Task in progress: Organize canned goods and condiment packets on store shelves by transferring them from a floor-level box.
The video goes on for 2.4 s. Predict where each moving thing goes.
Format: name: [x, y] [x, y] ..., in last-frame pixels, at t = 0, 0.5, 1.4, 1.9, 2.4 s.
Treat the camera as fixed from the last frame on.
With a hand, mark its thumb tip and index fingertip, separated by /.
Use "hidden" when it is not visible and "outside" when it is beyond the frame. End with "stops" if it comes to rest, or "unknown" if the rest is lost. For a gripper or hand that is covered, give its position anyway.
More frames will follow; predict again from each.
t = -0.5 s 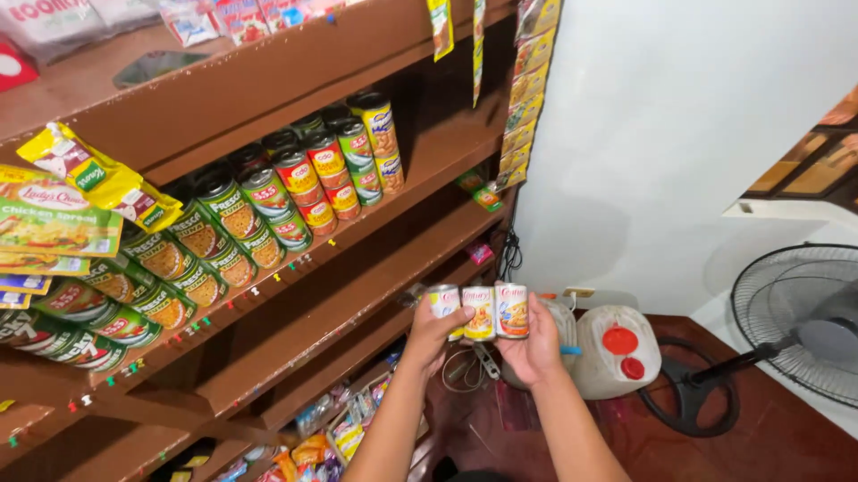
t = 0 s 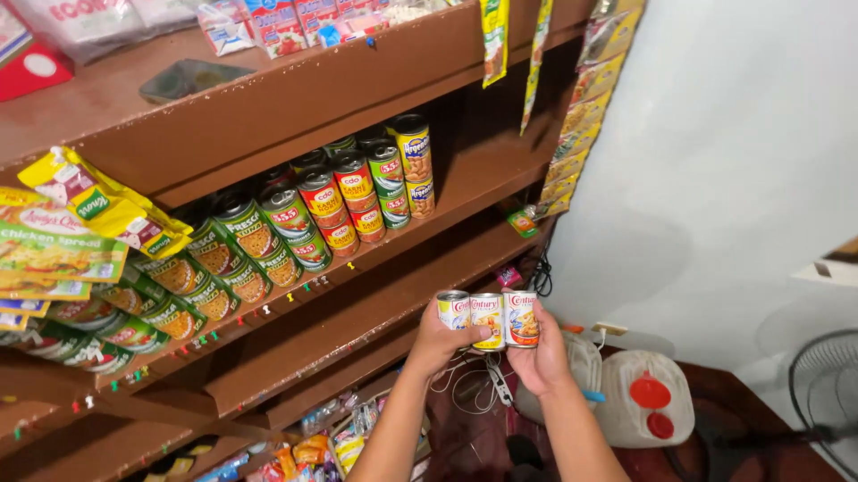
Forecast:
white and orange Century tuna can: [521, 319] [524, 199] [492, 143] stops
white and yellow Century tuna can: [487, 321] [486, 238] [488, 238] [497, 218] [500, 213]
white and yellow Century tuna can: [454, 315] [458, 247] [464, 249] [480, 248] [508, 253]
left hand: [487, 331]/[467, 300] [491, 247]/[460, 233] [497, 246]/[462, 236] [499, 241]/[473, 235] [531, 251]/[502, 236]
right hand: [536, 301]/[503, 291] [508, 206]/[501, 198] [478, 161]/[483, 145] [499, 213]/[485, 211] [511, 202]/[490, 199]

